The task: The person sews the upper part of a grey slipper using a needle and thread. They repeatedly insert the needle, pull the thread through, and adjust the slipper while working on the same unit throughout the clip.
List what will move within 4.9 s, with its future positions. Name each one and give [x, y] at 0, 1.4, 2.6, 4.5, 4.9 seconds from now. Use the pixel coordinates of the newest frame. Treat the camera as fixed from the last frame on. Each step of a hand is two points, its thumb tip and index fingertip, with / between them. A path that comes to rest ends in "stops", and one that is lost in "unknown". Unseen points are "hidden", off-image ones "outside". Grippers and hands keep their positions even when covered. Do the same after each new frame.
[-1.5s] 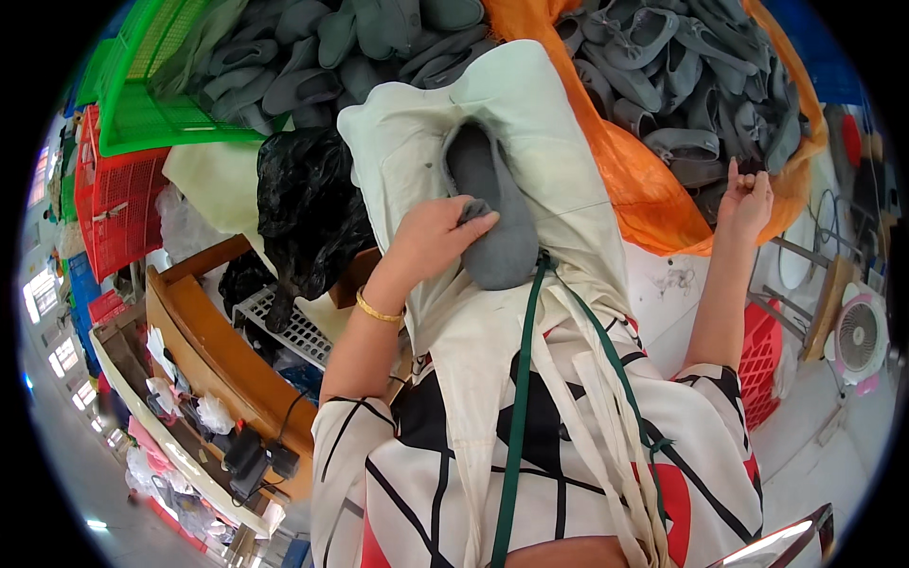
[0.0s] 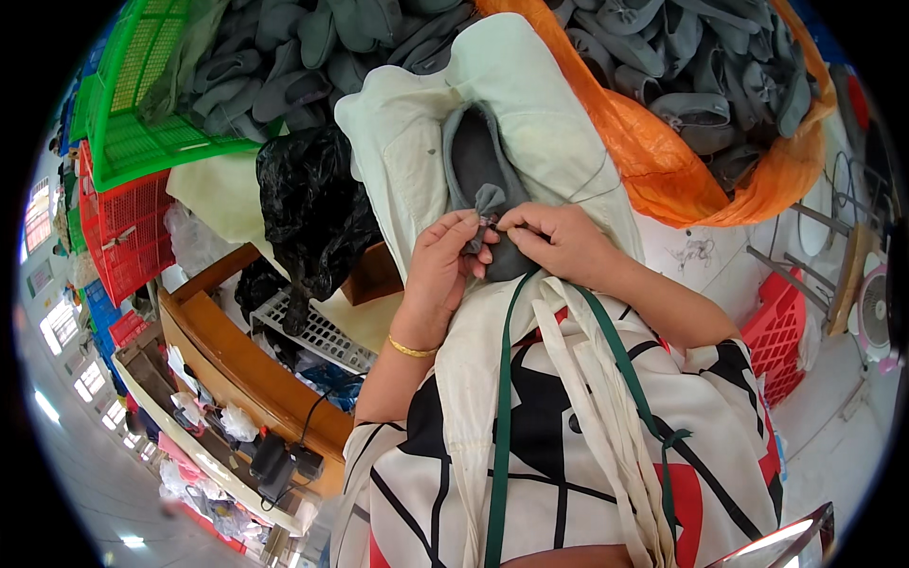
left hand: [470, 218]/[482, 219] [494, 230]/[496, 223] [508, 250]/[505, 237] [503, 257]/[501, 247] [502, 259]/[498, 249]
right hand: [518, 236]/[505, 231] [511, 230]/[516, 230] [539, 173]/[547, 193] [527, 231]/[521, 229] [518, 232]/[516, 231]

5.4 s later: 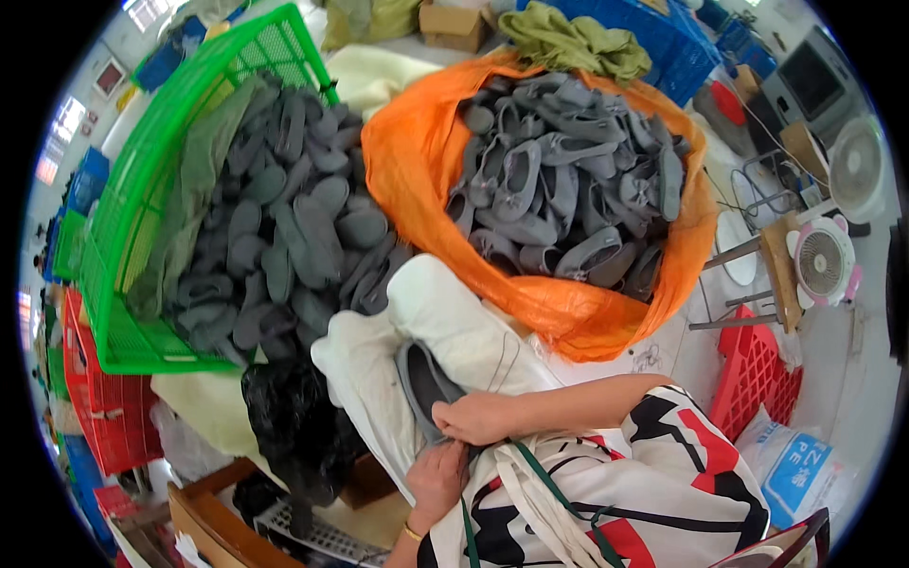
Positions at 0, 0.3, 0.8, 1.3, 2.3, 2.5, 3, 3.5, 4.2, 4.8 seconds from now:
grey slipper with bow: [430, 390] [429, 383] [431, 418] [439, 399] [438, 400] [438, 400] [438, 399] [435, 399] [432, 394] [424, 376]
sewing needle with grey thread: hidden hidden hidden [553, 176] [463, 431] [463, 430] [462, 431] [455, 429] [448, 430] hidden
right hand: [448, 432]/[451, 425] [445, 433]/[446, 427] [411, 406]/[416, 407] [586, 159]/[593, 168] [478, 429]/[471, 427] [479, 430]/[472, 427] [479, 430]/[477, 428] [472, 438]/[474, 431] [456, 430]/[462, 428] [429, 414]/[436, 409]

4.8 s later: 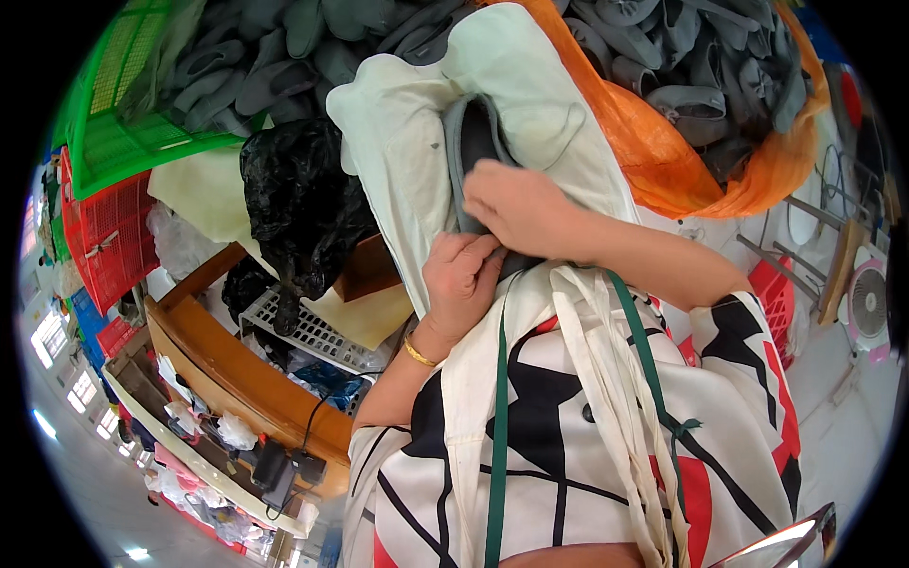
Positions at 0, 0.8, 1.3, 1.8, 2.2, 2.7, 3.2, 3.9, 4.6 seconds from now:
grey slipper with bow: [477, 149] [486, 189] [480, 183] [482, 185] [479, 151] [489, 193] [444, 171] [415, 198] [419, 203]
sewing needle with grey thread: hidden hidden [487, 200] [504, 217] [455, 181] [456, 124] [557, 114] [536, 106] [404, 177]
left hand: [498, 254]/[500, 242] [501, 249]/[495, 233] [498, 249]/[494, 237] [498, 249]/[496, 235] [498, 247]/[494, 235] [498, 249]/[480, 245] [422, 248]/[406, 241] [367, 164]/[347, 171] [398, 202]/[381, 188]
right hand: [472, 202]/[482, 197] [709, 18]/[699, 25] [527, 219]/[509, 213] [526, 215]/[523, 208] [460, 184]/[478, 204] [464, 118]/[473, 151] [558, 105]/[563, 101] [537, 109]/[539, 97] [418, 185]/[408, 167]

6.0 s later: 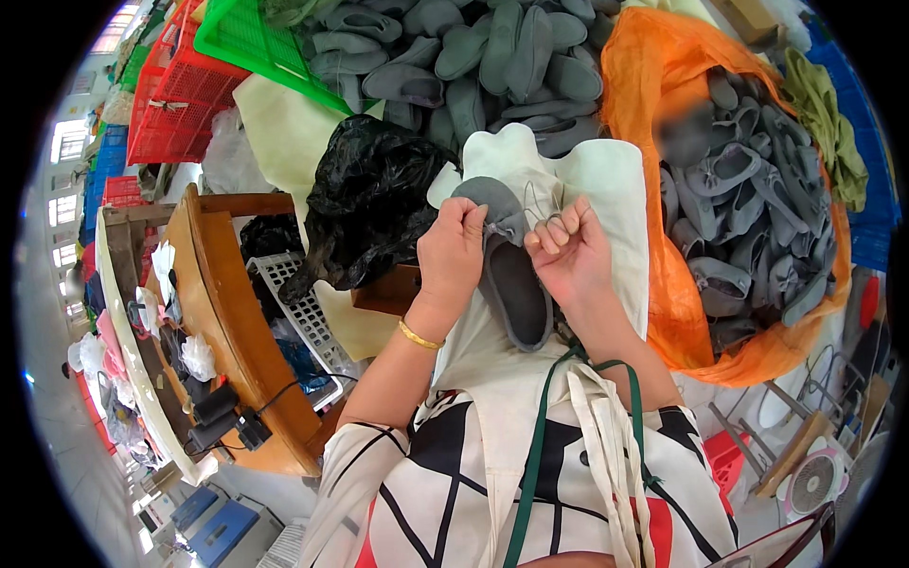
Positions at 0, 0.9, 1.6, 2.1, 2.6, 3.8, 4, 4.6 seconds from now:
sewing needle with grey thread: [537, 224] [638, 291] [499, 239] [497, 244] [491, 235] stops
left hand: [480, 209]/[470, 214] [512, 239]/[488, 225] [481, 226]/[474, 226] [478, 227]/[473, 229] [475, 223]/[476, 227] stops
right hand: [582, 196]/[575, 230] [641, 300]/[638, 297] [517, 257]/[516, 252] [514, 257]/[511, 249] [504, 245]/[504, 240] stops

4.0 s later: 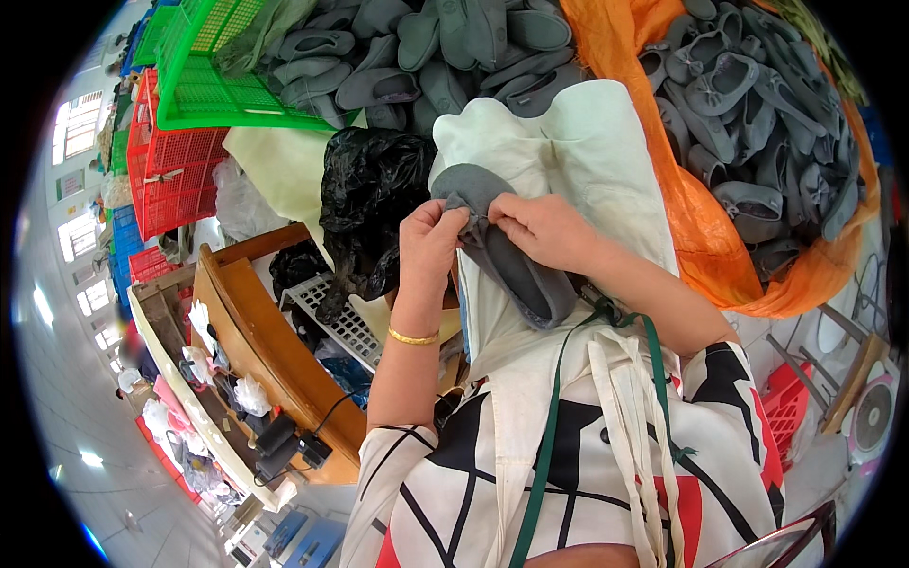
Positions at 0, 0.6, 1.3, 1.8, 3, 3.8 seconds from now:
sewing needle with grey thread: [486, 217] [481, 214] [461, 208] [434, 217] [611, 158] [466, 151]
left hand: [464, 209]/[468, 210] [460, 207]/[467, 206] [470, 211]/[476, 212] [440, 217]/[455, 238] [487, 236]/[492, 216] [473, 217]/[461, 192]
right hand: [503, 223]/[498, 216] [500, 220]/[496, 215] [481, 203]/[485, 198] [474, 169]/[478, 183] [623, 165]/[619, 150] [471, 143]/[468, 173]

